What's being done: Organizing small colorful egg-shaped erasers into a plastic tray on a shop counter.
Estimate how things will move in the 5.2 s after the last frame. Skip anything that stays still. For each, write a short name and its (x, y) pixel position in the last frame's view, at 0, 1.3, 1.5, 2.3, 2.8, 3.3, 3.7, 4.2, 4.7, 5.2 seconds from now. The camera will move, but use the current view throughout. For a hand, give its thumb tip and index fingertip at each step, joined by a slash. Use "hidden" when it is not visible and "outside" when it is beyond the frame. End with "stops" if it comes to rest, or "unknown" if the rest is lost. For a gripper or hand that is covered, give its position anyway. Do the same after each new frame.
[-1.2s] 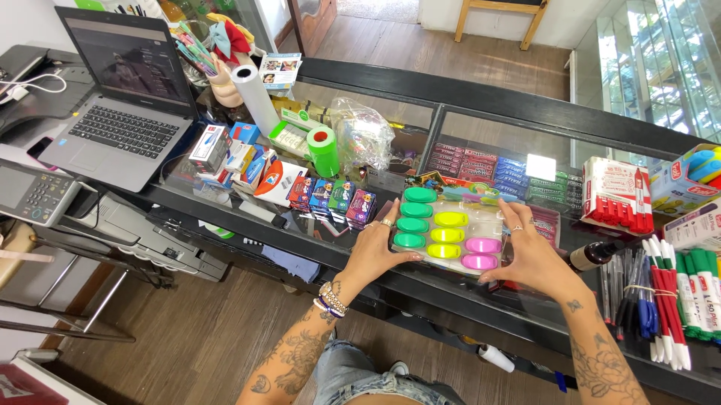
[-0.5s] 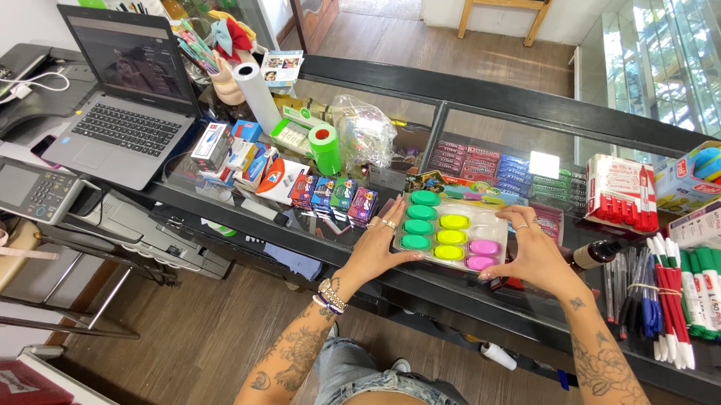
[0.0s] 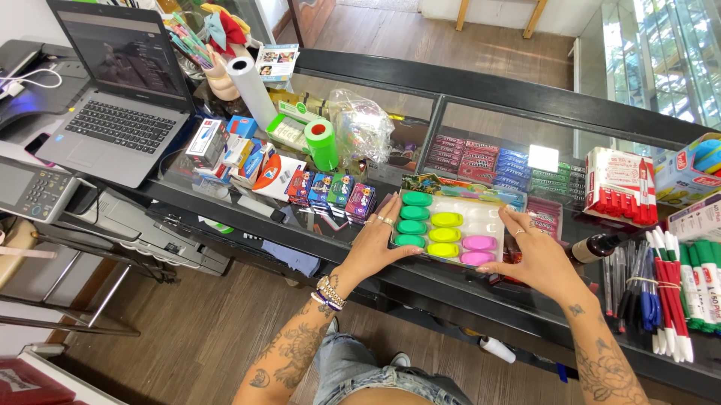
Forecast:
display tray of colorful egg-shaped erasers: (449, 226) (450, 225) (450, 225) (452, 224) (453, 223) (453, 224) (452, 227) (460, 197) (449, 108) (435, 103)
left hand: (422, 254)/(400, 197) (422, 254)/(412, 197) (422, 256)/(412, 198) (422, 260)/(425, 201) (424, 261)/(424, 185) (422, 263)/(416, 189) (424, 258)/(397, 198) (423, 249)/(391, 197) (374, 328)/(367, 288) (276, 265)/(260, 257)
right hand: (480, 272)/(499, 211) (468, 270)/(485, 221) (467, 270)/(486, 221) (467, 268)/(479, 219) (472, 281)/(484, 216) (480, 237)/(489, 208) (478, 282)/(494, 227) (482, 246)/(507, 186) (467, 145)/(493, 105) (470, 138)/(497, 108)

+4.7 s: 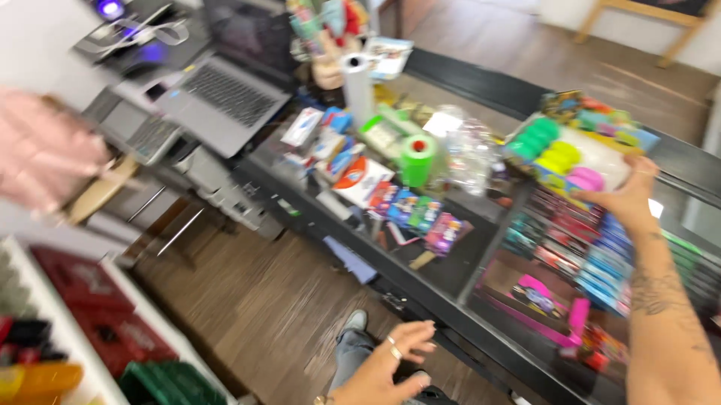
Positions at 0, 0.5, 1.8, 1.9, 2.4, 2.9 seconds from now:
display tray of colorful egg-shaped erasers: (572, 154) (560, 147) stops
light blue cloth: (350, 260) (350, 260) (402, 302) (409, 320) (454, 375) (409, 379)
left hand: (426, 377)/(429, 332) (333, 261)/(320, 248) (368, 346)/(382, 295) (388, 358)/(398, 299) (451, 386)/(450, 340) (420, 375)/(410, 371)
right hand: (577, 197)/(625, 159) (585, 192)/(633, 165) (386, 368)/(415, 312) (422, 346)/(431, 325) (457, 370)/(460, 353) (421, 362)/(428, 339)

